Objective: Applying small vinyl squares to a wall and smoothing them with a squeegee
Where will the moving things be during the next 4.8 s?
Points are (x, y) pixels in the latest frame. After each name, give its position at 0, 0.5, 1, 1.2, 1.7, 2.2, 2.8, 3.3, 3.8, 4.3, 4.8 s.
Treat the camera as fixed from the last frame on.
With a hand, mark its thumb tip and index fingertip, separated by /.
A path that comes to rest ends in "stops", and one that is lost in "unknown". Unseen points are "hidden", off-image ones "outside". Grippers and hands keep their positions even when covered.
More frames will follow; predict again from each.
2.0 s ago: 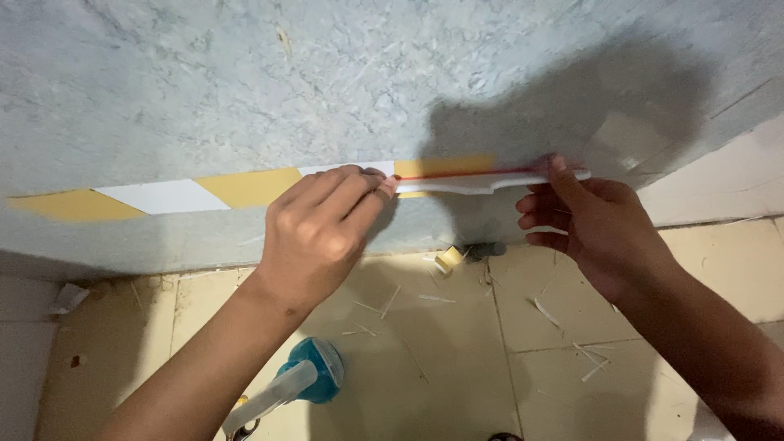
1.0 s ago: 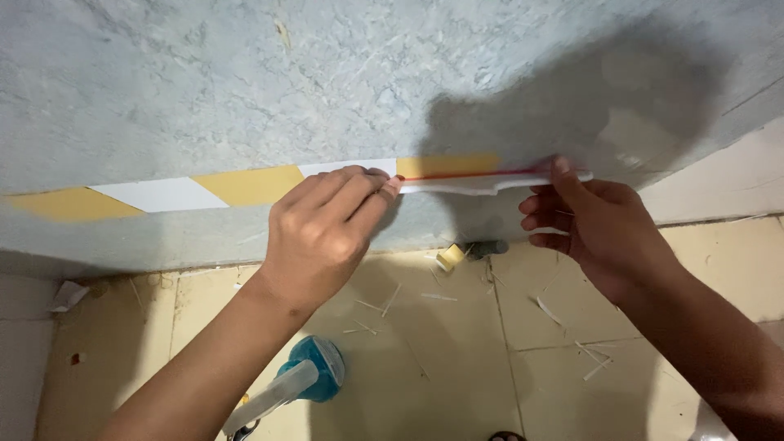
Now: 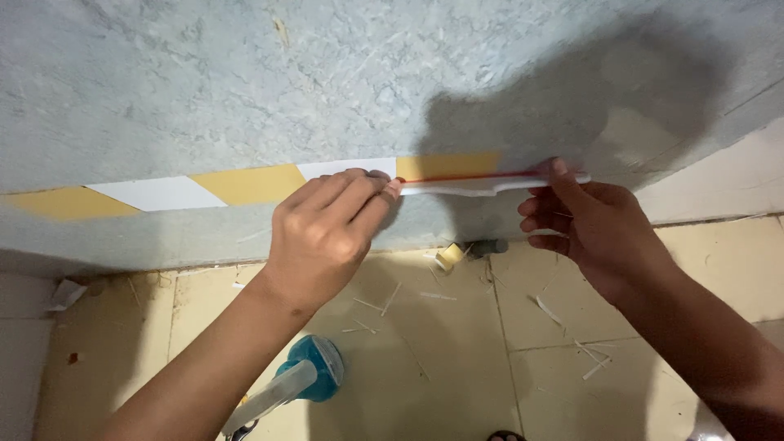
white squeegee with pink blade: (480, 185) (480, 186) (484, 188) (483, 189) (492, 193) (484, 204) (480, 174) (471, 175) (468, 184) (463, 196) (484, 186)
left hand: (390, 183)/(385, 199) (389, 184)/(388, 195) (396, 183)/(393, 200) (395, 186)/(394, 198) (416, 189)/(410, 195) (408, 213)/(403, 217) (389, 170)/(385, 182) (393, 165)/(385, 181) (393, 170)/(384, 193) (381, 202)/(378, 209) (409, 242)/(398, 250)
right hand: (562, 163)/(533, 202) (561, 168)/(534, 203) (562, 172)/(538, 207) (564, 173)/(537, 207) (560, 181)/(534, 216) (551, 186)/(536, 212) (549, 169)/(535, 196) (537, 166)/(524, 188) (528, 180)/(520, 202) (534, 184)/(521, 200) (471, 209)/(485, 222)

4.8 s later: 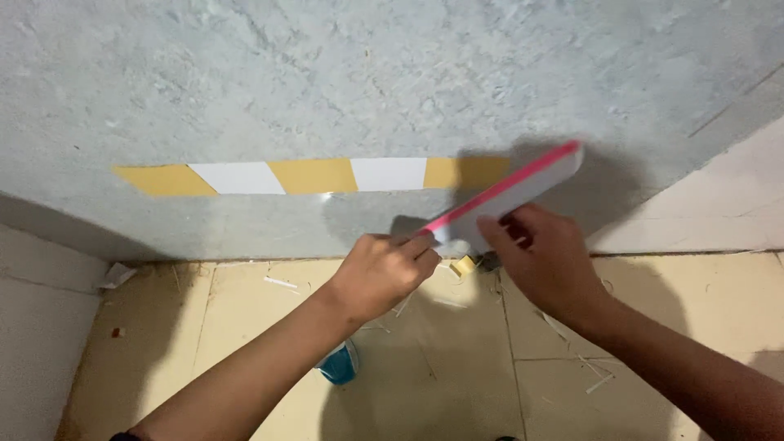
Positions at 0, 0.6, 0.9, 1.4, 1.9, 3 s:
white squeegee with pink blade: (492, 205) (451, 177) (443, 177) (427, 175) (403, 178) (483, 207)
left hand: (430, 254)/(421, 261) (354, 217)/(330, 243) (329, 205)/(309, 251) (325, 201)/(304, 251) (341, 192)/(316, 245) (342, 231)/(331, 260)
right hand: (483, 224)/(494, 235) (477, 197)/(492, 203) (471, 201)/(486, 203) (454, 196)/(472, 202) (432, 200)/(450, 205) (481, 217)/(488, 227)

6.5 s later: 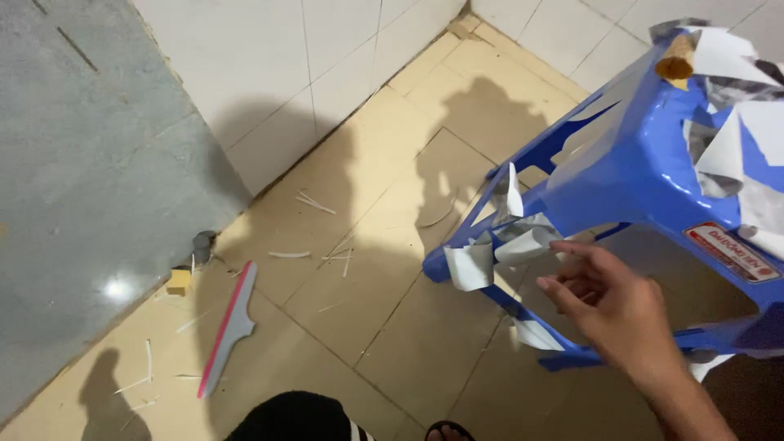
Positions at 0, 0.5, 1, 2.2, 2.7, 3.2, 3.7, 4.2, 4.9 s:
white vinyl square: (524, 244) (518, 243) (508, 266) (520, 254) (517, 257) (513, 258) (516, 255) (518, 252) (522, 258)
right hand: (546, 292)/(554, 247) (538, 275)/(546, 245) (515, 298)/(519, 279) (554, 283)/(539, 270) (524, 274)/(526, 252) (524, 267)/(520, 268) (523, 277)/(519, 271) (533, 284)/(524, 272) (550, 297)/(534, 284)

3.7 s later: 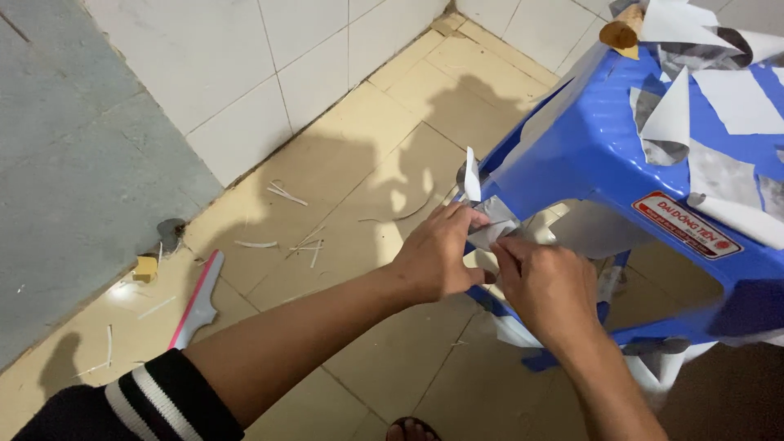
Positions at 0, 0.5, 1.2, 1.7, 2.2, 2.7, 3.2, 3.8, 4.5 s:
white vinyl square: (490, 233) (492, 230) (497, 237) (499, 236) (491, 236) (497, 243) (494, 253) (494, 274) (496, 285)
left hand: (487, 275)/(484, 224) (492, 273)/(484, 221) (492, 277)/(486, 225) (496, 278)/(495, 218) (484, 241)/(497, 226) (497, 182)/(505, 203) (508, 176)/(504, 198) (492, 243)/(510, 244) (477, 303)/(454, 291)
right hand: (497, 255)/(494, 250) (507, 262)/(499, 251) (525, 276)/(509, 264) (503, 254)/(523, 236) (492, 239)/(509, 249) (506, 264)/(514, 265) (514, 278)/(509, 285) (530, 298)/(517, 276) (520, 322)/(500, 258)

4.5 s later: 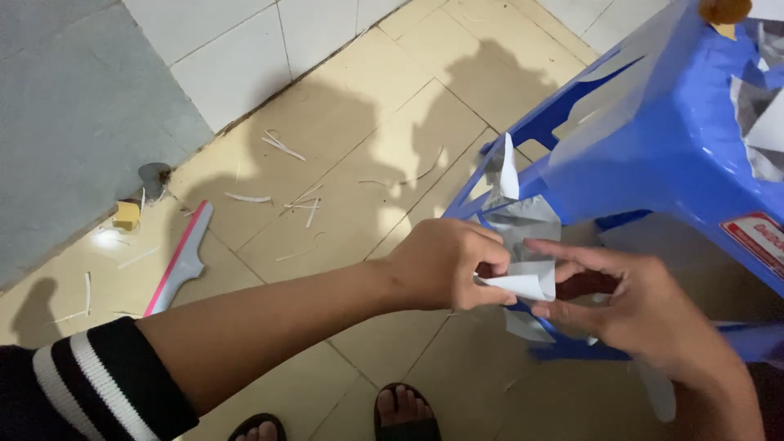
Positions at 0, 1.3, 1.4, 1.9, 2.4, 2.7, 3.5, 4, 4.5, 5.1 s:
white vinyl square: (524, 282) (500, 235) (507, 232) (481, 223) (483, 216) (479, 205) (475, 201) (473, 199) (468, 201) (457, 200)
left hand: (499, 298)/(475, 284) (494, 247)/(503, 210) (506, 261)/(507, 223) (463, 203)/(452, 198) (462, 193)/(451, 196) (458, 191)/(449, 193) (455, 187)/(447, 188) (454, 181)/(443, 185) (448, 179)/(438, 189) (437, 175)/(428, 185)
right hand: (544, 323)/(528, 250) (536, 233)/(529, 233) (536, 231)/(530, 234) (536, 237)/(531, 241) (536, 232)/(535, 243) (541, 235)/(536, 241) (537, 238)/(537, 243) (537, 239)/(537, 245) (539, 245)/(540, 252) (542, 251)/(542, 252)

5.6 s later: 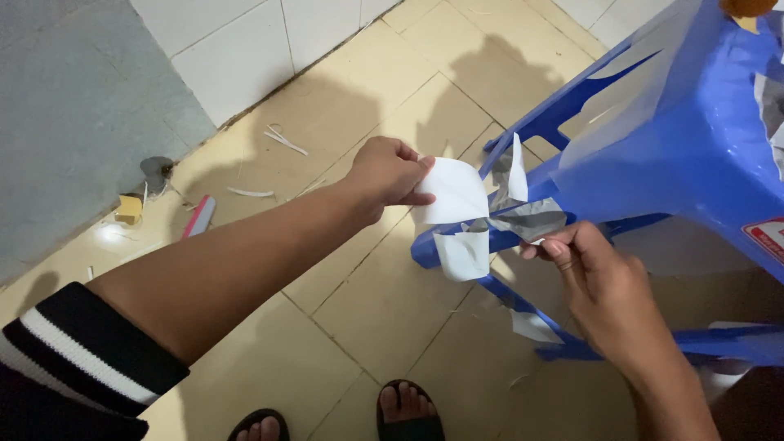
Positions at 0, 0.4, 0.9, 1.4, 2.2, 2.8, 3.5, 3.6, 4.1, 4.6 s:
white vinyl square: (451, 191) (415, 166) (409, 172) (411, 180) (190, 173) outside outside outside outside outside
left hand: (429, 162)/(421, 171) (388, 141)/(381, 152) (394, 150)/(385, 156) (398, 159)/(390, 164) (176, 237)/(137, 210) outside outside outside outside outside
right hand: (546, 247)/(540, 255) (560, 249)/(553, 263) (565, 271)/(555, 271) (545, 267)/(559, 276) (419, 172)/(377, 216) outside outside outside outside outside

